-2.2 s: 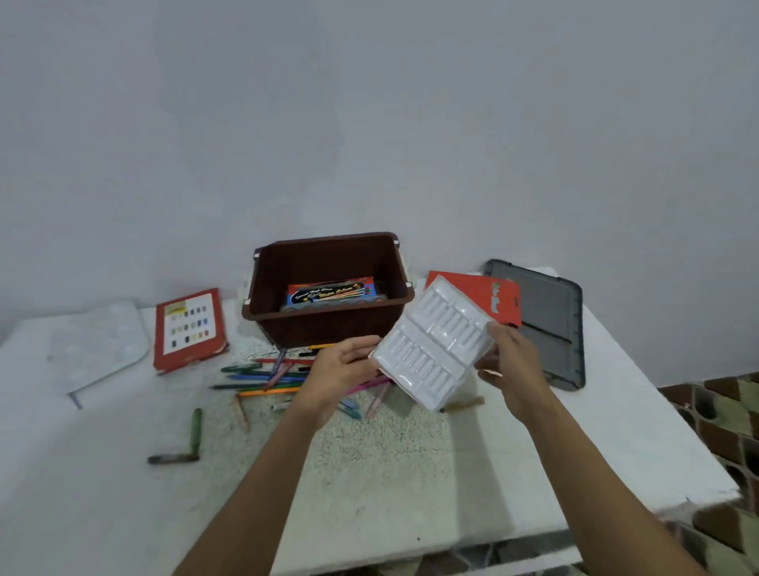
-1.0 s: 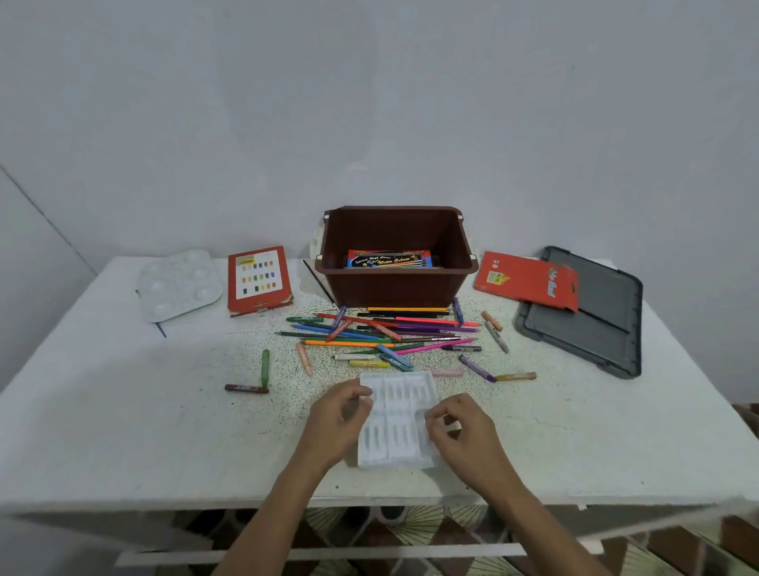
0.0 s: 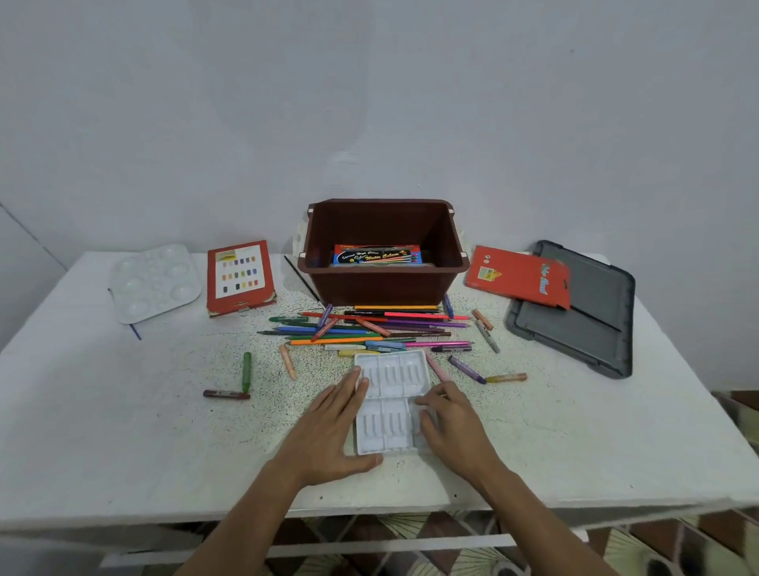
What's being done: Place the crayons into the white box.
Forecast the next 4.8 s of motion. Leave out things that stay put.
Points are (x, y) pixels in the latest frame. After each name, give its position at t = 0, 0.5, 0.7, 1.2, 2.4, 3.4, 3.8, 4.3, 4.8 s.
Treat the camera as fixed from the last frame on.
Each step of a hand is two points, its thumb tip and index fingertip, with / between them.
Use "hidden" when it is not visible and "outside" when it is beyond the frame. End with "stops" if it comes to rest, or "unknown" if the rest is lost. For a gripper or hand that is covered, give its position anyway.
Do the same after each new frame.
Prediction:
pink crayon: (436, 367) (435, 360) (434, 357) (433, 350) (427, 363) (431, 375) stops
purple crayon: (466, 369) (466, 369) (466, 369) (466, 369) (466, 369) (450, 352) (429, 364) (421, 372) (421, 372)
right hand: (423, 409)/(415, 396) (432, 354)/(436, 357) (431, 353)/(438, 365) (433, 362)/(433, 332) (427, 375)/(426, 377) (442, 354)/(443, 353) (430, 360)/(428, 361) (417, 364)/(417, 351) (420, 364)/(416, 346)

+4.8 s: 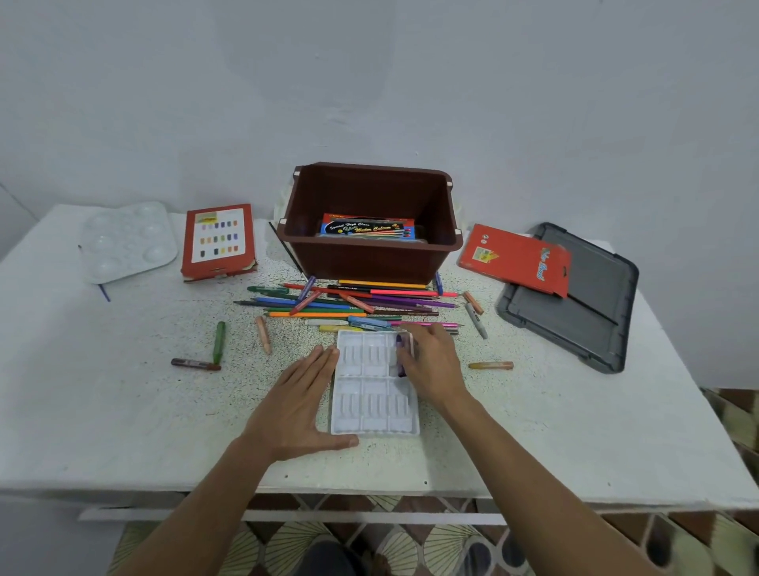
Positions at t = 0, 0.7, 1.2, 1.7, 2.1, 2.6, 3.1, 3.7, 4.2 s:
ochre crayon: (491, 365) (469, 353) (454, 345) (393, 350) (394, 357) (393, 351) (393, 358) stops
black crayon: (439, 332) (439, 332) (439, 332) (439, 332) (439, 332) (439, 332) (433, 336) (428, 341) (429, 313)
right hand: (402, 346)/(399, 326) (473, 360)/(472, 345) (454, 345)/(452, 339) (393, 344)/(391, 325) (394, 349)/(392, 328) (396, 360)/(397, 351) (416, 343)/(411, 334) (445, 351)/(438, 337) (428, 317)/(422, 304)

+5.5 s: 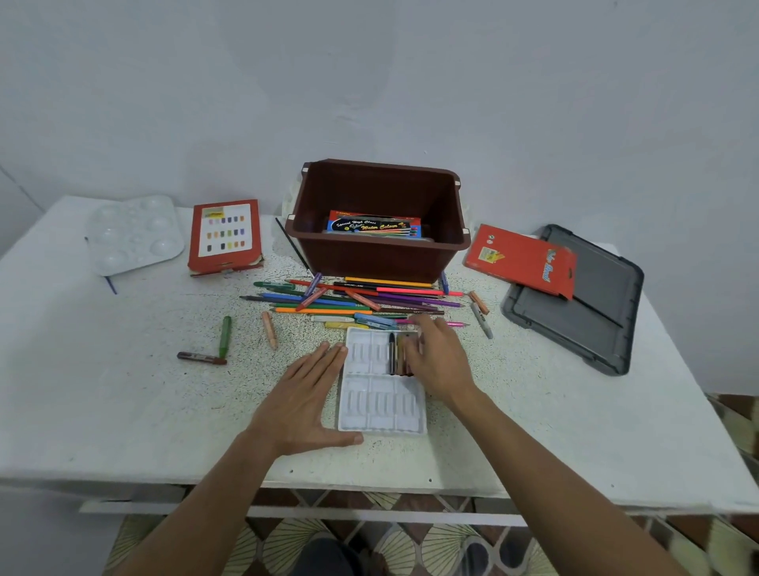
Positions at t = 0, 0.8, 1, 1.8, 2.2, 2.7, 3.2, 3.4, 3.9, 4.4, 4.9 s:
gray crayon: (482, 321) (474, 313) (464, 312) (384, 357) stops
light blue crayon: (376, 318) (376, 318) (376, 318) (376, 318) (376, 318) (376, 318) (376, 318) (373, 318) (385, 321) (378, 350) (375, 358)
right hand: (408, 335)/(410, 316) (490, 318)/(492, 317) (456, 304)/(455, 302) (382, 344)/(382, 322) (382, 344)/(394, 315) (420, 327)/(425, 315) (391, 319)/(391, 314) (391, 319)/(392, 318) (394, 306)/(398, 301) (379, 331)/(380, 326) (373, 343)/(378, 316)

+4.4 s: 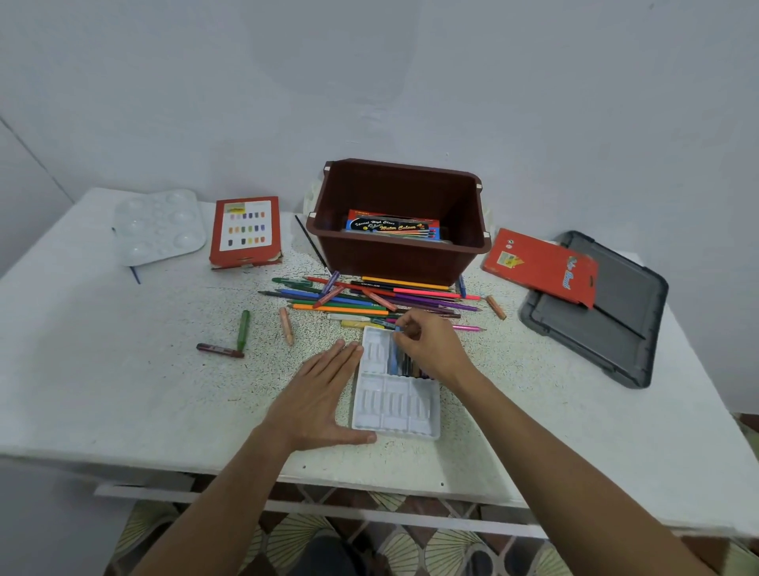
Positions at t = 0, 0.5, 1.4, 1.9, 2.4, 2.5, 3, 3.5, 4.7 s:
teal blue crayon: (387, 324) (387, 324) (390, 325) (393, 326) (404, 309) (401, 315) (387, 352) stops
right hand: (395, 332)/(396, 327) (388, 344)/(394, 317) (401, 322)/(400, 328) (400, 326)/(405, 326) (409, 311)/(409, 306) (408, 314)/(406, 312) (388, 340)/(386, 329) (383, 341)/(395, 315) (469, 289)/(473, 296)

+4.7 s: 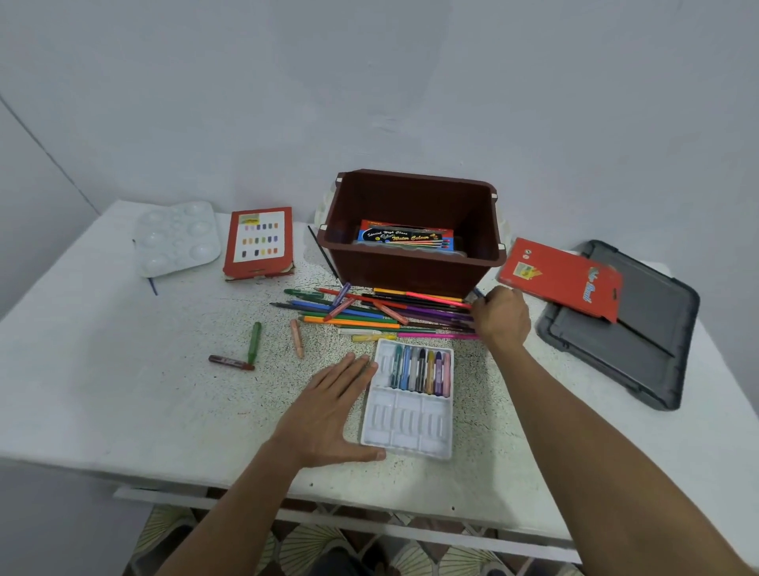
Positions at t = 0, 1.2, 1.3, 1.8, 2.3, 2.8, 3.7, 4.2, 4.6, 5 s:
dark blue crayon: (478, 295) (392, 362) stops
red-orange crayon: (390, 312) (390, 312) (390, 312) (390, 312) (390, 312) (384, 309) (381, 363) stops
right hand: (485, 301)/(489, 308) (393, 347)/(396, 339) (391, 350)/(392, 339) (389, 356)/(401, 325) (404, 316)/(408, 309) (394, 315)/(391, 304) (387, 356)/(388, 350) (379, 361)/(383, 359) (382, 352)/(385, 354) (395, 327)/(384, 324)

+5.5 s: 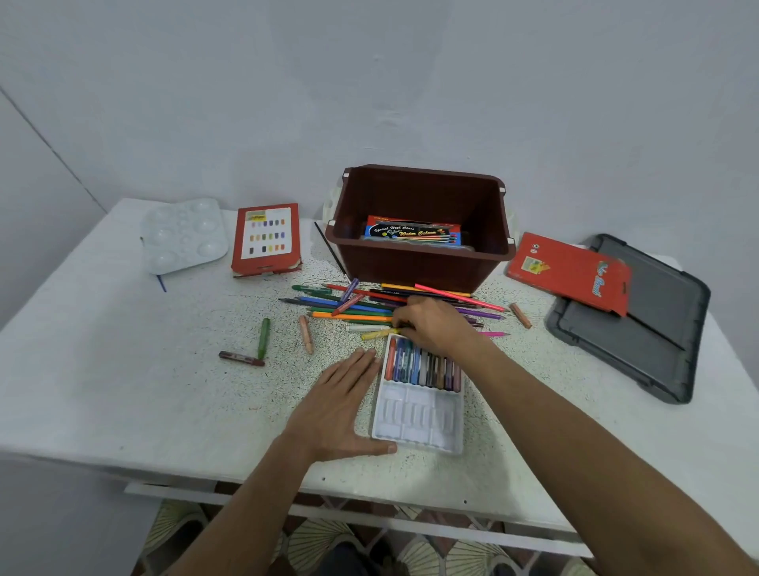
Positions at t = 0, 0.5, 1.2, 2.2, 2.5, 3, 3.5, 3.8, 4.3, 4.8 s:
yellow crayon: (378, 334) (378, 334) (391, 329) (390, 382) (385, 407) stops
white crayon: (368, 328) (368, 328) (368, 328) (368, 328) (368, 328) (368, 328) (378, 327) (371, 329) (370, 344) (392, 398)
left hand: (395, 444)/(376, 354) (396, 440)/(377, 353) (366, 345)/(375, 330) (385, 399)/(391, 356) (388, 404)/(389, 369) (383, 401)/(368, 356) (371, 341)/(373, 315) (358, 346)/(370, 329) (374, 356)/(379, 321) (394, 401)/(396, 368)
right hand: (401, 325)/(396, 325) (417, 335)/(412, 325) (444, 391)/(452, 356) (445, 388)/(449, 360) (446, 389)/(450, 360) (450, 389)/(451, 359) (450, 388)/(451, 360) (451, 388)/(451, 360) (447, 393)/(455, 368) (453, 388)/(456, 370)

